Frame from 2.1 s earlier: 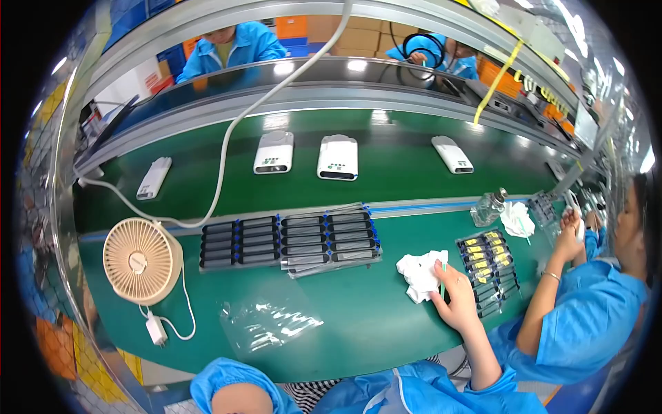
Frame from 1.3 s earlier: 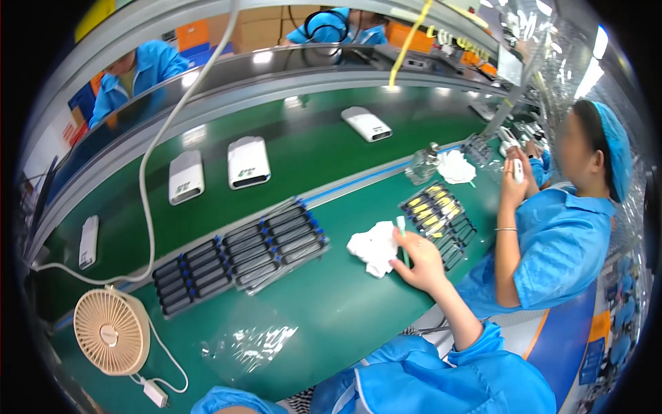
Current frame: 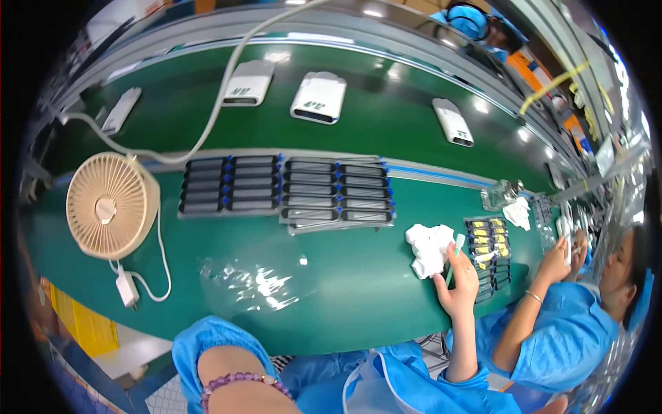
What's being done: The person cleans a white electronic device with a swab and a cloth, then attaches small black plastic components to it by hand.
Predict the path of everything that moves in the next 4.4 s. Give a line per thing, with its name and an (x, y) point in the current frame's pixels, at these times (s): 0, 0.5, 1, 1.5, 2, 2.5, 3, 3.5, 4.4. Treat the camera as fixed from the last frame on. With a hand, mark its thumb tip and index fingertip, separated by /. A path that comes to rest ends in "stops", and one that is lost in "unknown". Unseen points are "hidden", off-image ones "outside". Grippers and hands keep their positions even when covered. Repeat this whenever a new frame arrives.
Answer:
green cleaning swab: (454, 257) (452, 262) (447, 260) (442, 259) (437, 257) stops
clear sheet of black components: (230, 185) (230, 185) (230, 185) (230, 185) (230, 186) (233, 178) (245, 176) (279, 164) (273, 171)
right hand: (435, 277)/(450, 249) (427, 281)/(444, 255) (411, 270)/(423, 245) (380, 286)/(377, 257) (344, 250)/(343, 209) (351, 249)/(347, 209) (354, 248)/(347, 209) (358, 247)/(352, 211) (360, 253)/(352, 217)

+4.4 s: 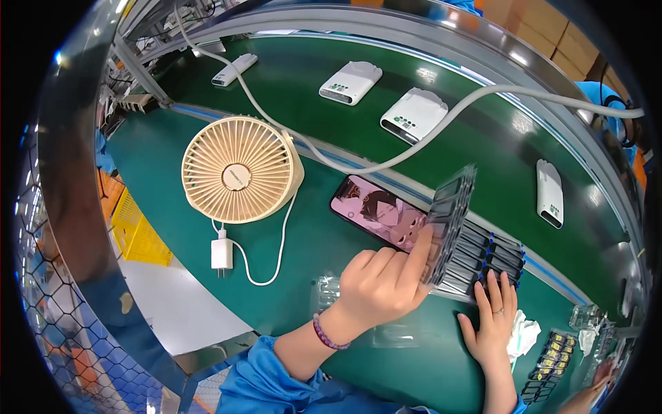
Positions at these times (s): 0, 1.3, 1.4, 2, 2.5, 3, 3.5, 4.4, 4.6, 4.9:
clear sheet of black components: (449, 226) (483, 270) (480, 266) (473, 260) (482, 261) (461, 290) (458, 252) (467, 252) stops
stack of black component sheets: (481, 261) (479, 265) (473, 262) (463, 260) (458, 251) stops
component sheet with one yellow label: (538, 389) (538, 389) (538, 389) (538, 389) (538, 389) (538, 389) (538, 389) (538, 389) (538, 389) (526, 379)
left hand: (416, 264)/(420, 228) (434, 265)/(434, 240) (438, 263)/(434, 238) (437, 275)/(429, 226) (439, 279)/(446, 249) (434, 272)/(443, 266) (409, 233)/(413, 231) (416, 235)/(414, 206) (413, 238)/(409, 210) (423, 245)/(423, 218)
right hand: (464, 318)/(477, 286) (499, 303)/(510, 283) (500, 291)/(514, 274) (493, 290)/(520, 271) (504, 302)/(536, 278) (504, 306)/(496, 301) (501, 306)/(506, 273) (530, 323)/(561, 315) (562, 354)/(573, 355) (557, 364)/(559, 370)

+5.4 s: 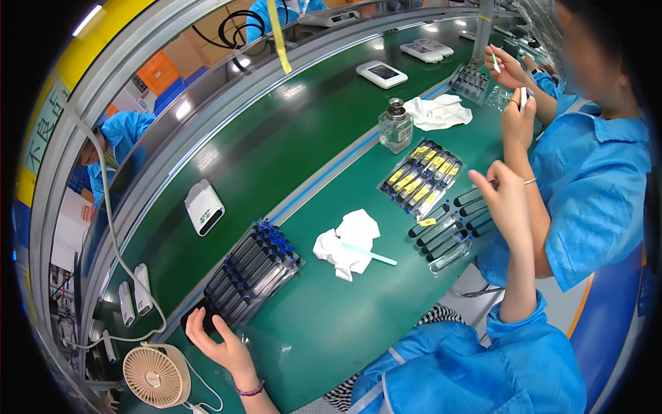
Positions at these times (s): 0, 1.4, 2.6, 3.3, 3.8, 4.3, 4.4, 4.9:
component sheet with one yellow label: (455, 228) (328, 346) (320, 341) (337, 331) (337, 331) (335, 331) (334, 331) (340, 341)
black-rimmed plastic lens strip: hidden (310, 327) (328, 307) (345, 294) (346, 295) (331, 296) (329, 293) (330, 306)
left hand: (214, 320)/(202, 312) (317, 325)/(317, 330) (271, 357)/(262, 342) (293, 352)/(288, 341) (302, 353)/(293, 340) (305, 351)/(291, 335) (307, 353)/(294, 338) (323, 364)/(314, 352)
right hand: (472, 174)/(493, 188) (343, 338)/(331, 332) (364, 309)/(353, 310) (371, 294)/(367, 294) (372, 297)/(368, 292) (371, 296)/(366, 265) (366, 314)/(355, 295) (337, 343)/(343, 329)

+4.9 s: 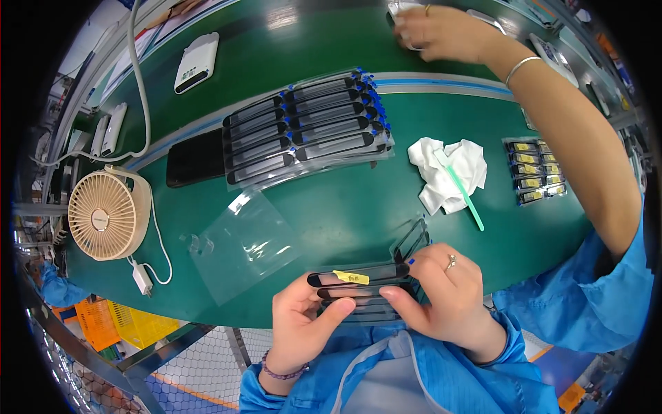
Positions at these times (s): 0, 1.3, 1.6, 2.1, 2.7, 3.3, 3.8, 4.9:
component sheet with one yellow label: (381, 282) (371, 281) (377, 286) (367, 285) (366, 285) (372, 282) (381, 279) (375, 286)
black-rimmed plastic lens strip: (410, 238) (420, 251) hidden hidden hidden hidden (410, 254) (412, 271)
left hand: (353, 305)/(349, 283) (334, 301)/(323, 288) (357, 322)/(355, 300) (357, 320)/(355, 298) (358, 316)/(350, 283) (358, 314)/(349, 283) (401, 327)/(409, 291) (413, 273)/(418, 255)
right hand: (388, 289)/(412, 278) (384, 286)/(392, 285) (392, 257)/(398, 261) (381, 268)/(392, 273) (381, 269)/(389, 268) (382, 269)/(406, 259) (463, 265)/(475, 253) (425, 294)/(426, 284)

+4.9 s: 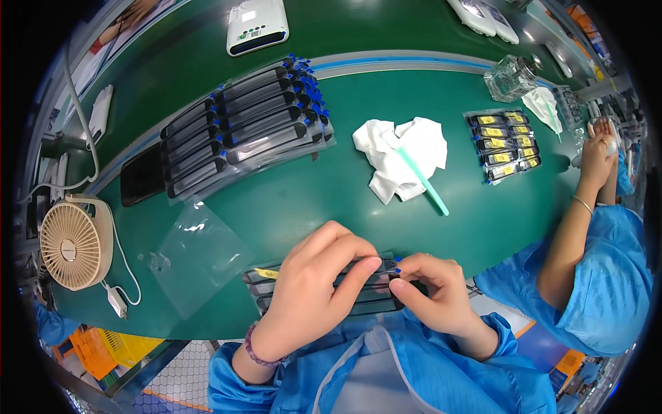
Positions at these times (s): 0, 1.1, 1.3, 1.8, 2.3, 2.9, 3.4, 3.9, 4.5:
component sheet with one yellow label: (326, 288) (326, 297) (327, 294) (337, 272) stops
black-rimmed plastic lens strip: (370, 265) (366, 270) (354, 257) (384, 300) (390, 246) (348, 270) (364, 315) (355, 300) (363, 299)
left hand: (371, 267)/(373, 247) (372, 272)/(389, 259) (356, 248)/(365, 245) (382, 300)/(386, 293) (370, 287)/(350, 264) (320, 281)/(319, 276) (339, 310)/(349, 314) (341, 318)/(356, 292) (349, 321)/(360, 285)
right hand: (389, 287)/(389, 277) (391, 291)/(383, 278) (390, 287)/(382, 276) (408, 296)/(417, 278) (425, 243)/(429, 247) (424, 251)/(425, 222) (386, 305)/(383, 280) (381, 290)/(389, 271) (388, 286)/(389, 272)

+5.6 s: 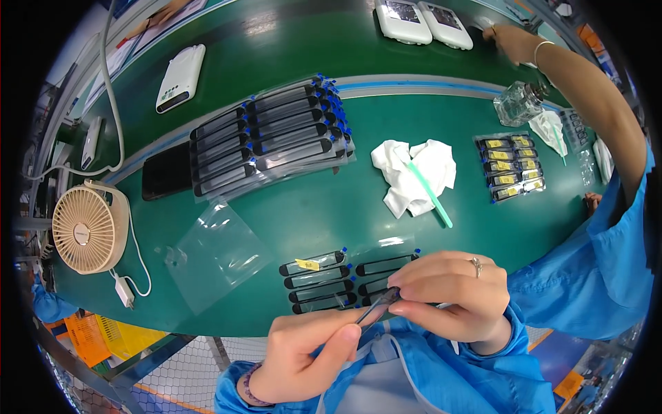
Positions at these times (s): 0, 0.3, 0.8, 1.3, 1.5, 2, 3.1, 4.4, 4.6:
black-rimmed plastic lens strip: (376, 308) (381, 314) (383, 320) (384, 325) (382, 326) (382, 324) (376, 333) (386, 332) (393, 307)
left hand: (354, 325)/(373, 310) (358, 334)/(373, 310) (360, 347)/(370, 312) (359, 342)/(379, 315) (356, 335)/(382, 319) (353, 325)/(381, 321) (344, 328)/(378, 331) (368, 342)/(387, 320) (366, 329)/(381, 300)
right hand: (392, 308)/(406, 295) (395, 305)/(406, 293) (396, 312)/(407, 302) (402, 321)/(412, 311) (401, 325)/(414, 315) (401, 326)/(411, 317) (397, 341)/(409, 334) (428, 306)/(428, 298) (444, 273)/(446, 258)

